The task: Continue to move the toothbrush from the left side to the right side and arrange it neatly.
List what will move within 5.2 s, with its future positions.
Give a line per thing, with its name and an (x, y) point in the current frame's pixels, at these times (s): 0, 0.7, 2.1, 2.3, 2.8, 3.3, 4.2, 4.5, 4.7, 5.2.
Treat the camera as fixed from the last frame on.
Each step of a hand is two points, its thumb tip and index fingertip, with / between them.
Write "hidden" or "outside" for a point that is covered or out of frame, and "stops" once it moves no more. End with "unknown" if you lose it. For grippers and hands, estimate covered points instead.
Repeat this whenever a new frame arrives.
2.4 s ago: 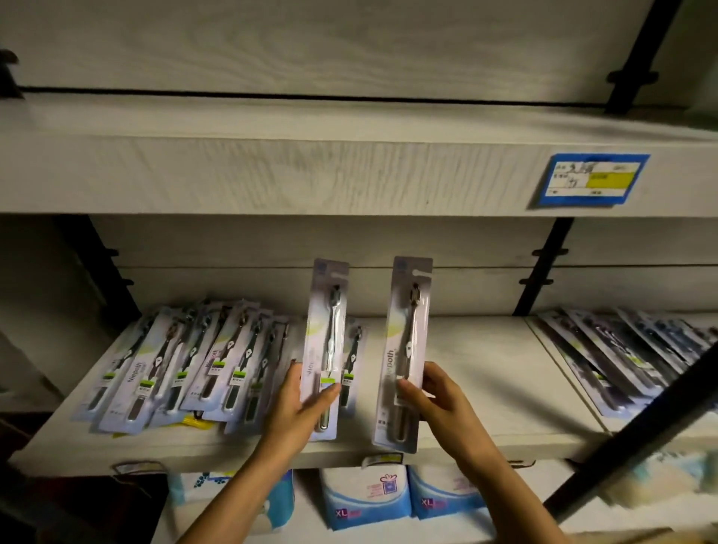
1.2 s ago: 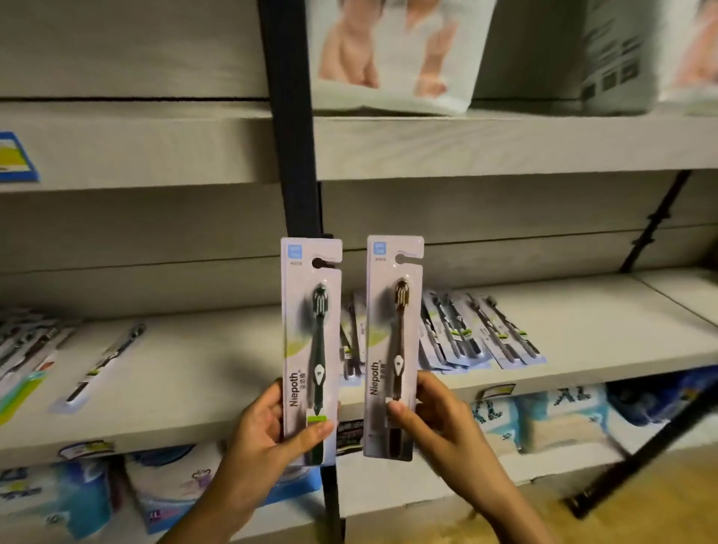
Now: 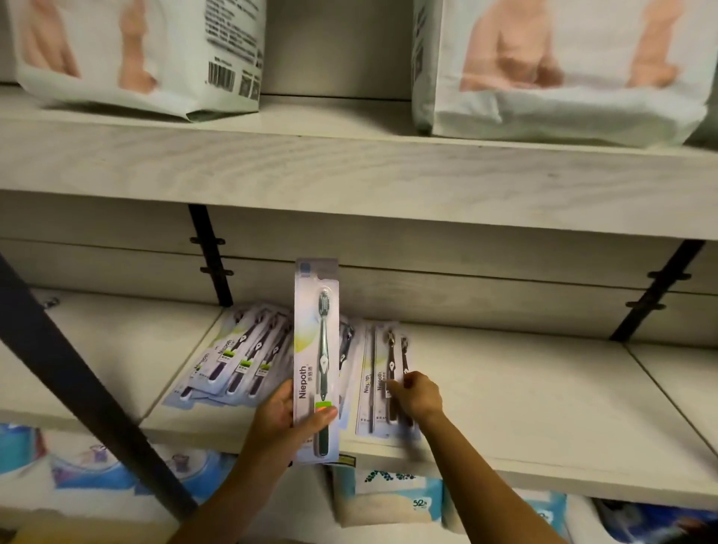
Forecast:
green toothbrush pack: (317, 359) (422, 369) (450, 389) stops
left hand: (332, 415)/(327, 389) (416, 412)/(410, 396) (231, 410)/(248, 392) (156, 389)/(175, 393) outside outside outside outside outside outside
right hand: (387, 379)/(396, 388) (428, 383)/(426, 369) (317, 392)/(304, 378) (222, 397)/(209, 385) outside outside outside outside outside outside

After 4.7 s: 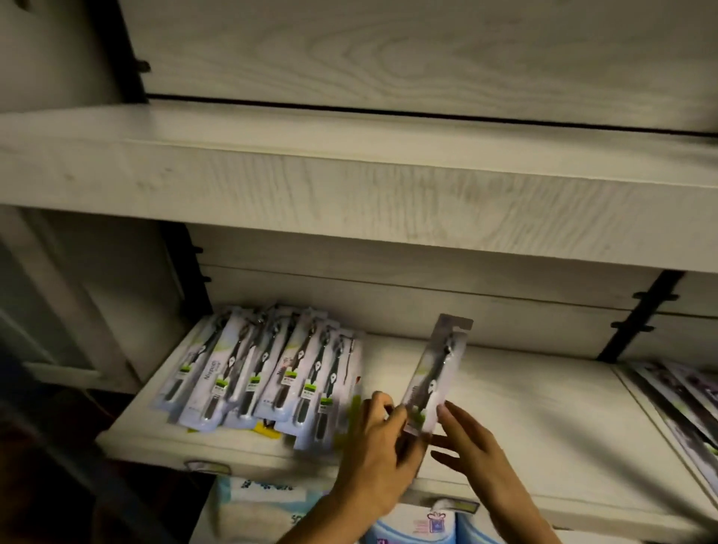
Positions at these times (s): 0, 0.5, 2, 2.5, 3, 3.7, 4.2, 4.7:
green toothbrush pack: (435, 379) (399, 396) outside outside outside outside outside outside
brown toothbrush pack: (292, 365) (296, 355) (586, 441) outside outside outside outside outside
left hand: (429, 433)/(421, 414) (305, 372)/(285, 362) (649, 540)/(625, 483) outside outside outside outside outside
right hand: (433, 411)/(429, 400) (390, 414)/(390, 400) outside outside outside outside outside outside

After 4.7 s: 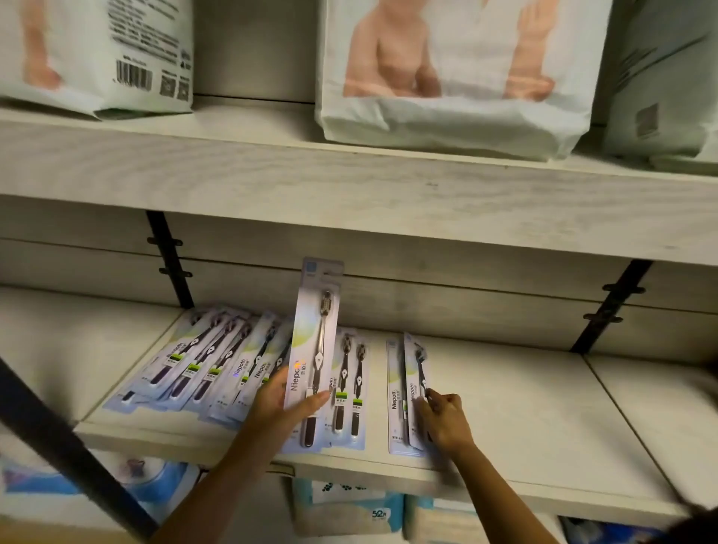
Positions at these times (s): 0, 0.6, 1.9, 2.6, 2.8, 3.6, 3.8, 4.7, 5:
brown toothbrush pack: (313, 354) (329, 363) (341, 381) stops
left hand: (327, 398)/(321, 375) (331, 378)/(333, 364) (258, 380)/(267, 377) (10, 370)/(39, 360) outside outside outside outside outside
right hand: (419, 398)/(420, 397) (327, 399)/(330, 383) (332, 370)/(331, 355) (42, 386)/(50, 359) outside outside outside outside outside

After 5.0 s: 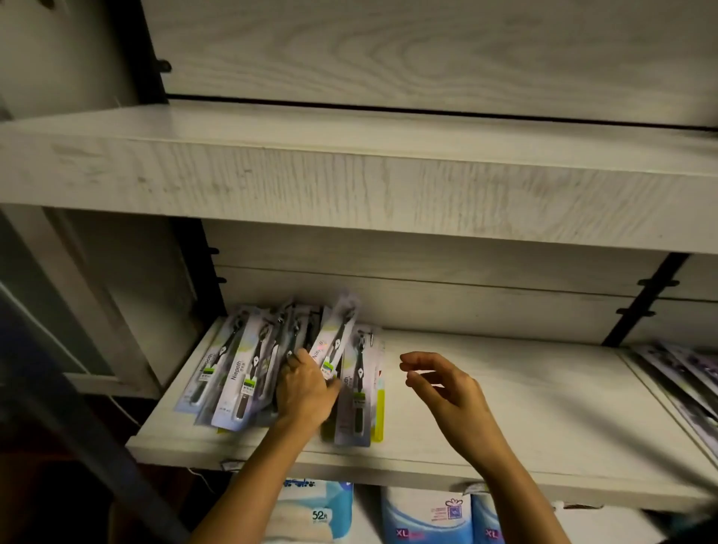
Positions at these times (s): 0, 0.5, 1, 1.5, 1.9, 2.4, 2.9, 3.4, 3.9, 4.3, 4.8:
green toothbrush pack: (331, 348) (407, 371) (421, 371) (448, 368) (577, 403) outside outside outside outside outside outside
green toothbrush pack: (358, 384) (358, 384) (362, 362) (376, 366) (491, 393) outside outside outside outside outside outside
left hand: (339, 378)/(307, 357) (379, 388)/(370, 399) (368, 384)/(338, 354) (396, 393)/(390, 363) (510, 434)/(498, 404) outside outside outside outside outside outside
right hand: (407, 372)/(400, 359) (396, 386)/(401, 373) (414, 385)/(419, 369) (440, 400)/(439, 386) (566, 445)/(557, 420) outside outside outside outside outside outside

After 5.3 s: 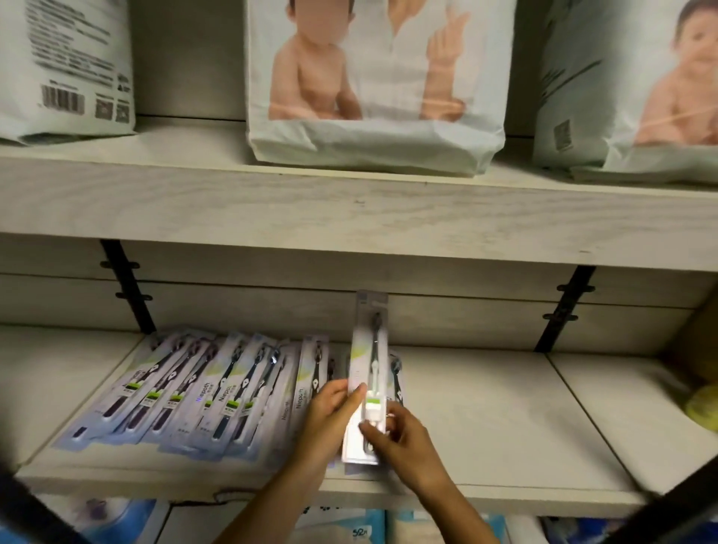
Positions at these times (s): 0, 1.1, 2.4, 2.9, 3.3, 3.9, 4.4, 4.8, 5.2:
green toothbrush pack: (368, 378) (343, 419) hidden hidden hidden hidden hidden hidden hidden
left hand: (365, 390)/(367, 385) (284, 400)/(294, 403) outside outside outside outside outside outside outside
right hand: (358, 426)/(364, 413) (345, 392)/(338, 382) outside outside outside outside outside outside outside

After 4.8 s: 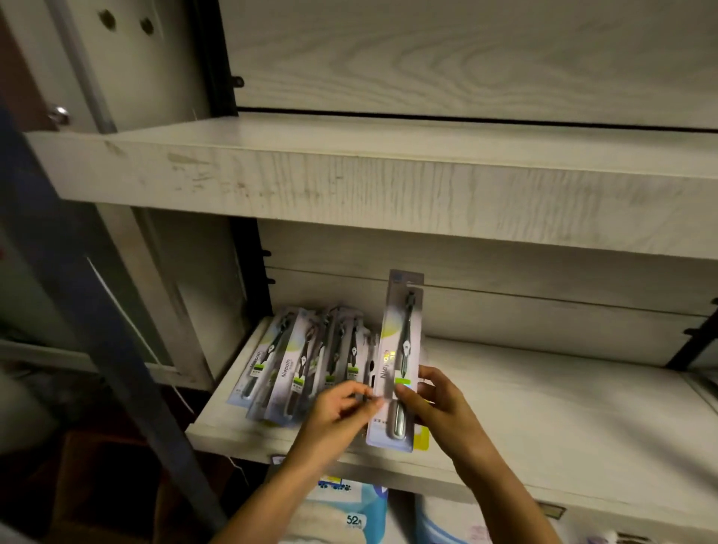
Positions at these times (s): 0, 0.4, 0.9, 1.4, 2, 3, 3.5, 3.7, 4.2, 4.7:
green toothbrush pack: (397, 360) (412, 365) (412, 364) (453, 362) outside outside outside outside outside outside
green toothbrush pack: hidden (329, 366) (330, 334) (399, 351) (661, 450) outside outside outside outside outside
left hand: (382, 401)/(383, 399) (330, 370)/(309, 372) (333, 372)/(312, 357) (415, 419)/(400, 376) outside/(670, 498) outside outside outside outside outside
right hand: (397, 391)/(397, 377) (412, 395)/(412, 380) (412, 390)/(413, 377) (450, 400)/(454, 379) outside outside outside outside outside outside

